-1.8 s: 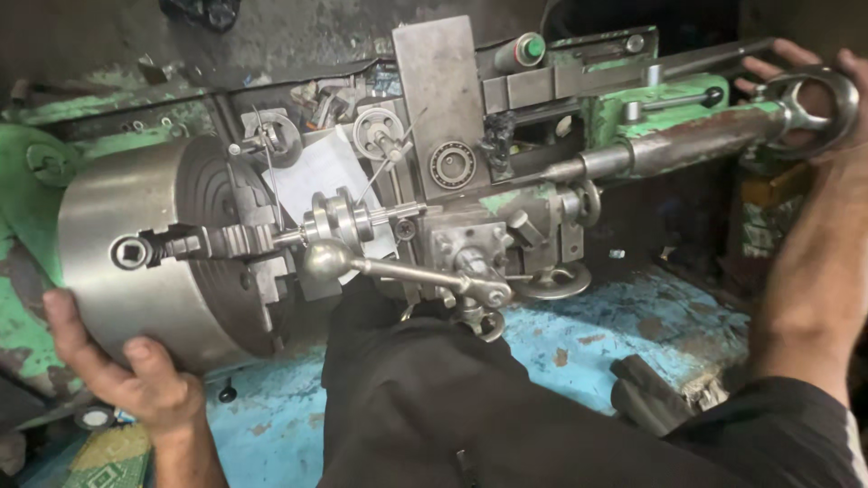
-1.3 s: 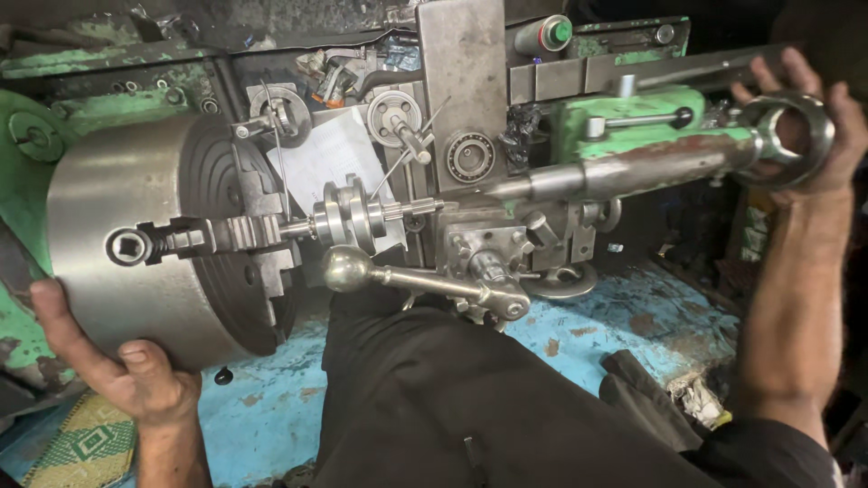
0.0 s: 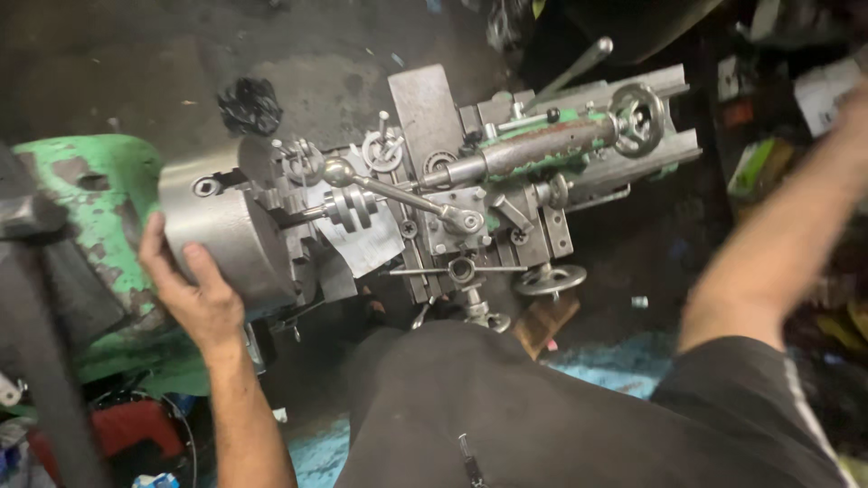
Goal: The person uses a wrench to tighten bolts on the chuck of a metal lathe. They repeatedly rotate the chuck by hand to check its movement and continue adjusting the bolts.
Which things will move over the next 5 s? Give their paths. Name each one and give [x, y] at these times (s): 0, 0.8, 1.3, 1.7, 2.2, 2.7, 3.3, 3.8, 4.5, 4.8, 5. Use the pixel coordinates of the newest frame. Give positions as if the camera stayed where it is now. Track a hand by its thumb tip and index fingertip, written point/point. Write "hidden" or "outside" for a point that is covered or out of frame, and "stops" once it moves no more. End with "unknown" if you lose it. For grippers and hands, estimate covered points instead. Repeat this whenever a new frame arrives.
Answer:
long steel tailstock lever: [567, 76] [540, 83] stops
left hand: [194, 244]/[155, 215] [191, 248]/[157, 219] [191, 247]/[158, 216] [188, 248]/[162, 223] [187, 247]/[162, 223] [243, 351]/[216, 363] [262, 351]/[219, 339] [265, 352]/[229, 338] [323, 325]/[300, 312] [342, 286]/[333, 274] [339, 277]/[332, 263]
right hand: outside [555, 0]/[523, 18] outside [666, 109]/[665, 100] [608, 61]/[637, 73] [573, 119]/[563, 109] [571, 108]/[564, 103] [572, 104]/[564, 100] [569, 137]/[574, 112] [557, 196]/[560, 183] [510, 254]/[503, 253]

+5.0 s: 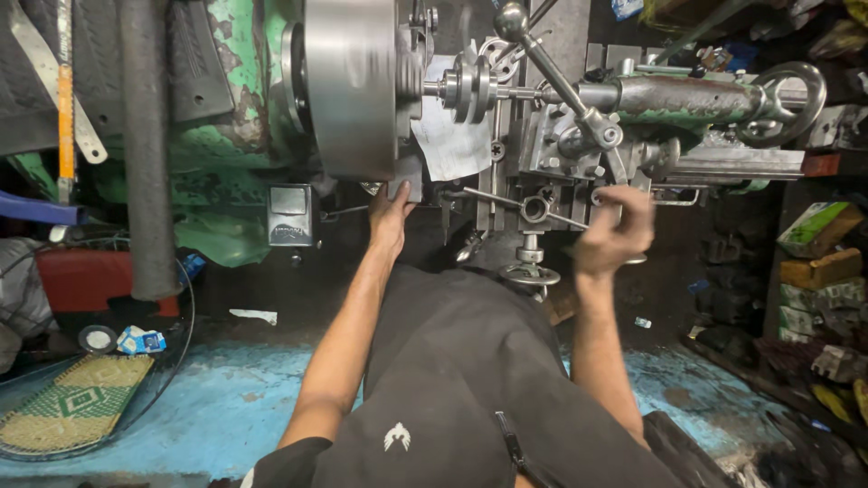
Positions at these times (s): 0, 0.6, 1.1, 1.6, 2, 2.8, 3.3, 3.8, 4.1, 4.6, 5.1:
left hand: [408, 179]/[399, 166] [407, 181]/[400, 168] [330, 180]/[363, 159] [323, 175]/[365, 150] [325, 174]/[361, 149] [443, 164]/[439, 135] [445, 94]/[431, 50] [460, 78]/[459, 83] [453, 82]/[457, 87] [464, 86]/[459, 89] [463, 94]/[461, 88]
right hand: [612, 198]/[608, 193] [503, 210]/[497, 203] [507, 160]/[460, 154] [511, 133]/[464, 130] [499, 135]/[456, 135] [471, 150]/[460, 143] [437, 50]/[453, 31] [422, 59]/[424, 64] [432, 70]/[428, 67] [434, 64]/[439, 61] [433, 69]/[437, 67]

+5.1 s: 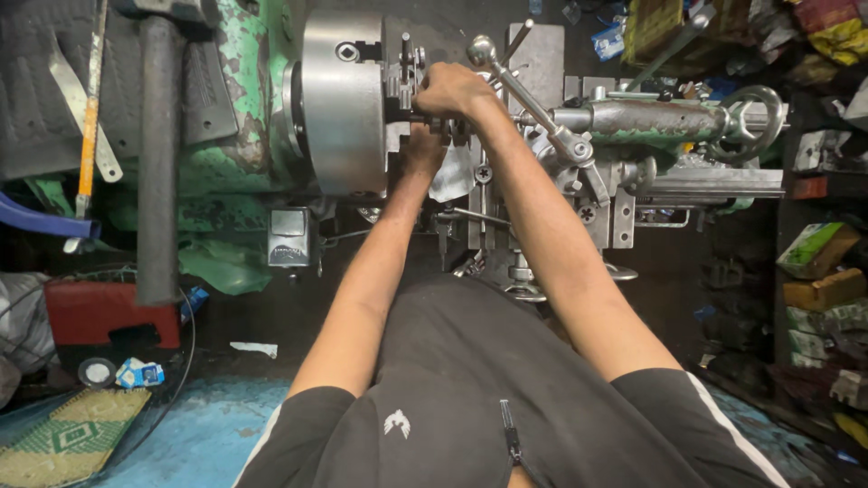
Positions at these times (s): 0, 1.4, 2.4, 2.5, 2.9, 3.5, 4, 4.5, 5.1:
white paper sheet: [453, 171] [453, 171] [453, 171] [445, 161] [449, 157] [431, 158] [430, 154] [433, 154] [426, 153]
left hand: [451, 123]/[449, 118] [439, 137]/[437, 117] [417, 211]/[415, 200] [426, 200]/[420, 183] [428, 180]/[417, 146] [406, 216]/[405, 173] [422, 187]/[413, 161] [412, 201]/[415, 174] [410, 193]/[392, 184]
right hand: [420, 100]/[424, 99] [408, 103]/[424, 64] [445, 137]/[437, 125] [488, 146]/[481, 141] [534, 102]/[537, 96] [517, 148]/[513, 144] [446, 178]/[448, 164] [459, 187]/[458, 168] [453, 188]/[446, 163]

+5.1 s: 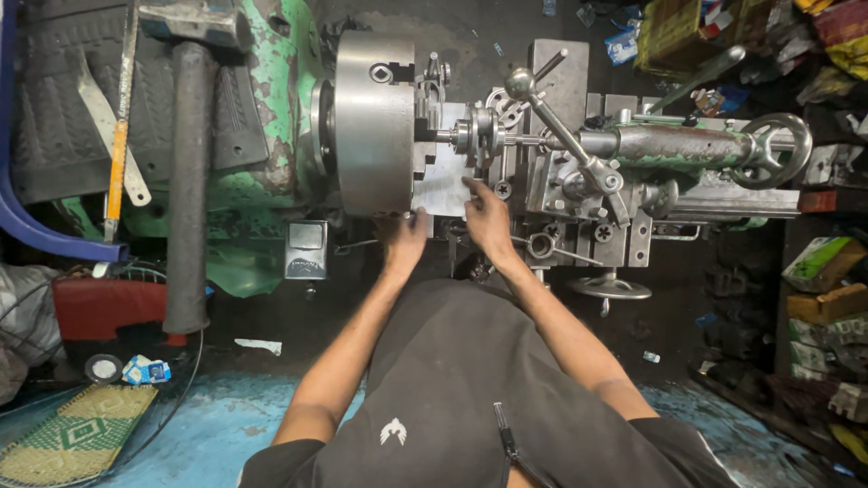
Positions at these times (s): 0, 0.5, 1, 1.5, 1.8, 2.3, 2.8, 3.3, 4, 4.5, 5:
T-handle chuck wrench: hidden hidden hidden hidden hidden hidden hidden hidden [403, 269] [424, 300] [447, 315]
left hand: [428, 207]/[409, 197] [427, 197]/[410, 192] [418, 178]/[411, 178] [400, 210]/[396, 206] [375, 256]/[358, 239] [303, 252]/[272, 249] [327, 275]/[278, 241] [395, 263]/[377, 237] [385, 287]/[381, 278] [414, 280]/[406, 275] [356, 240]/[343, 234]
right hand: [471, 204]/[465, 178] [476, 209]/[465, 181] [474, 195]/[469, 176] [461, 202]/[457, 179] [473, 211]/[468, 197] [428, 256]/[422, 246] [402, 286]/[396, 269] [438, 243]/[435, 212] [415, 291]/[405, 271] [418, 314]/[414, 306] [440, 323]/[437, 316]

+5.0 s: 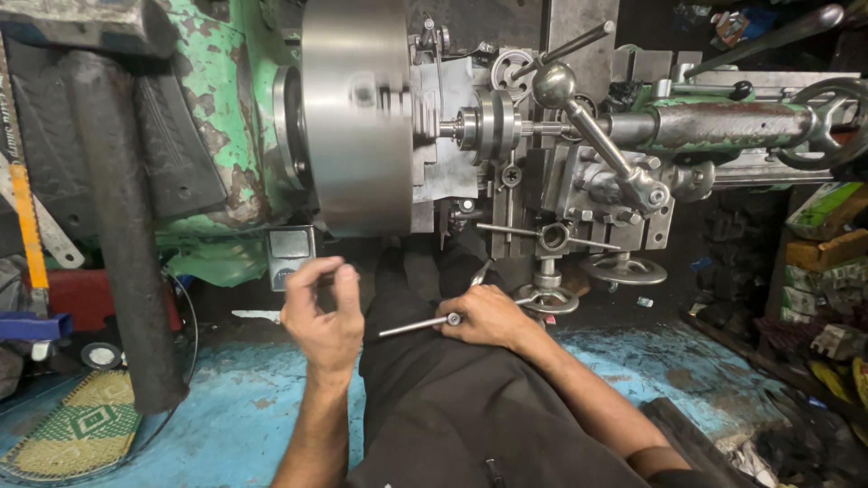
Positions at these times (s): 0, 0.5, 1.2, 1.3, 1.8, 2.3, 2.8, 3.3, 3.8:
T-handle chuck wrench: [453, 320] [457, 315] [455, 306] [455, 305] [455, 310] [458, 304] [460, 306] [493, 326] [541, 125]
left hand: [347, 267]/[332, 263] [318, 140]/[290, 84] [361, 231]/[347, 226] [357, 237]/[339, 231] [311, 88]/[276, 34] [351, 226]/[338, 228] [350, 252]/[348, 265] [328, 127]/[283, 92] [351, 209]/[334, 190]
right hand: [446, 329]/[441, 320] [444, 325]/[443, 313] [446, 316]/[443, 304] [447, 315]/[445, 303] [446, 321]/[445, 310] [449, 315]/[448, 304] [450, 316]/[450, 305] [485, 332]/[478, 315] [514, 131]/[534, 108]

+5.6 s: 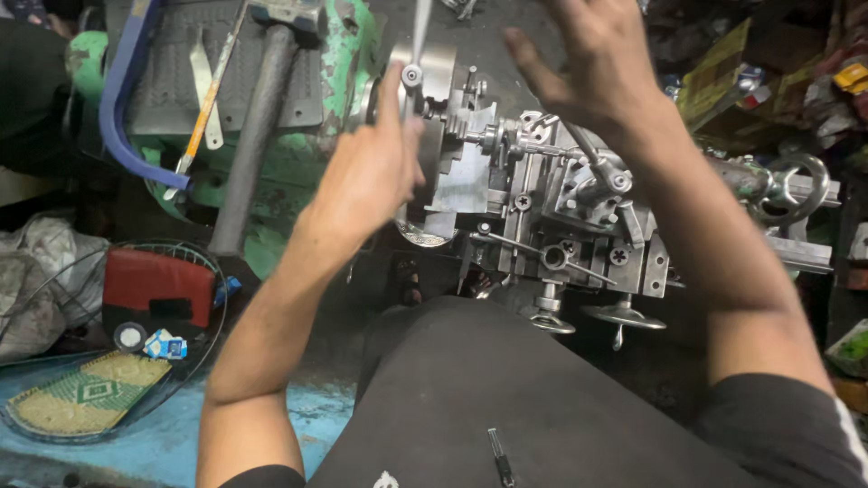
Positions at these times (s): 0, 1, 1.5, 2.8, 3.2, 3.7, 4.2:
round steel lathe chuck: [414, 129] [414, 129] [414, 129] [414, 129] [418, 120] [415, 103] [415, 103]
T-handle chuck wrench: [412, 79] [407, 75] [421, 67] [395, 172] [391, 86] [419, 108] [398, 135]
ball-ended tool post handle: [586, 146] [565, 119] [564, 120] [544, 196] [618, 244] [682, 137] [682, 137]
left hand: [419, 127]/[378, 65] [426, 81]/[372, 8] [426, 107]/[425, 26] [416, 181]/[391, 186] [422, 98]/[397, 93] [441, 131]/[413, 112] [413, 158]/[379, 108]
right hand: [512, 49]/outside [548, 116]/[537, 63] [544, 112]/[538, 63] [528, 197]/[521, 184] [590, 246]/[585, 245] [665, 239]/[666, 237] [423, 95]/[379, 82]

